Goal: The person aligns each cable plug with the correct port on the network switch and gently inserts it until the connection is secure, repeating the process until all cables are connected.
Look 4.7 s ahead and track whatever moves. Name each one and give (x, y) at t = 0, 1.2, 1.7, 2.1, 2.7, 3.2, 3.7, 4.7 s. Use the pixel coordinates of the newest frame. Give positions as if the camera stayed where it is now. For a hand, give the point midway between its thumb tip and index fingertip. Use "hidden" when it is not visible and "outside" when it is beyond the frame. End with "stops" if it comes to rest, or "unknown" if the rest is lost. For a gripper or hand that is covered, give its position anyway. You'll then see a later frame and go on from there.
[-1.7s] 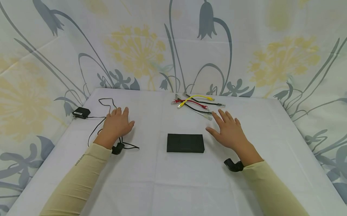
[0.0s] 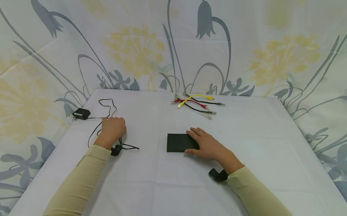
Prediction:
black power adapter cord: (100, 124) (96, 128) (100, 125) (105, 126) (110, 126) stops
left hand: (124, 126) (123, 109) (126, 106) (138, 112) (150, 126) (155, 133) (161, 136) (165, 139)

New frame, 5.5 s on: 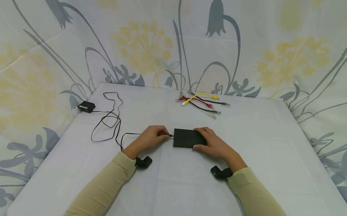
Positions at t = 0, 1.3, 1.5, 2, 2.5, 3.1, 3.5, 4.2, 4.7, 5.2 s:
black network switch: (190, 138) (189, 139) (188, 139) (188, 139) (188, 140) (187, 140) (187, 140) (185, 140) (184, 140) (183, 139)
left hand: (171, 136) (170, 138) (170, 138) (171, 138) (171, 138) (171, 138) (171, 139) (170, 136) (178, 138) (175, 135)

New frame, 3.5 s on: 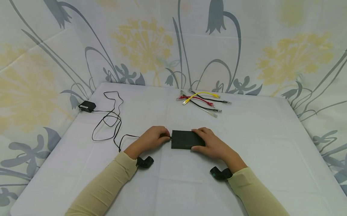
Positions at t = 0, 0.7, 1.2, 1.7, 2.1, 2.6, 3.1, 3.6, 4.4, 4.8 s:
black network switch: (187, 139) (185, 139) (184, 139) (183, 138) (183, 139) (180, 139) (178, 138) (173, 135) (163, 130) (161, 129)
left hand: (172, 138) (171, 135) (178, 137) (176, 134) (173, 133) (172, 132) (178, 139) (178, 141) (167, 134) (167, 132)

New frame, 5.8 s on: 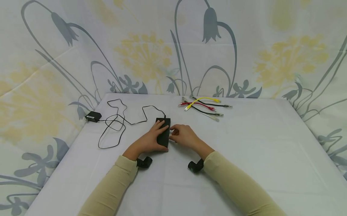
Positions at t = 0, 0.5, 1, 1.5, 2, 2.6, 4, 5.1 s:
right hand: (171, 133) (174, 131) (179, 126) (183, 119) (186, 114) (188, 110) (189, 109) (189, 107)

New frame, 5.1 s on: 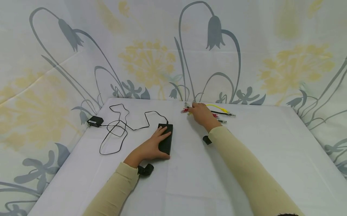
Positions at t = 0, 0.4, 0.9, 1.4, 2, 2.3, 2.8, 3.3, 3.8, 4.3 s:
yellow ethernet cable: (210, 105) (210, 109) (213, 118) (214, 125) (188, 129) (189, 130) (187, 134) (183, 141) (181, 145) (180, 148)
right hand: (192, 113) (190, 114) (191, 119) (189, 123) (189, 127) (190, 130) (188, 133) (184, 140) (184, 145) (181, 147)

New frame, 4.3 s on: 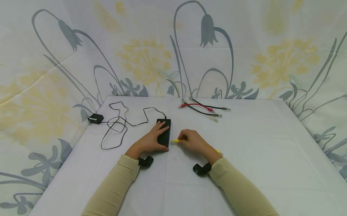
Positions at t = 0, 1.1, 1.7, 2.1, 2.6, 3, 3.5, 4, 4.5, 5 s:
yellow ethernet cable: (177, 141) (174, 143) (173, 144) (173, 144) (172, 144) (171, 144) (172, 144) (172, 144) (194, 147) (194, 147)
right hand: (179, 141) (177, 143) (176, 144) (175, 144) (174, 144) (174, 144) (175, 144) (177, 143) (179, 134) (181, 125)

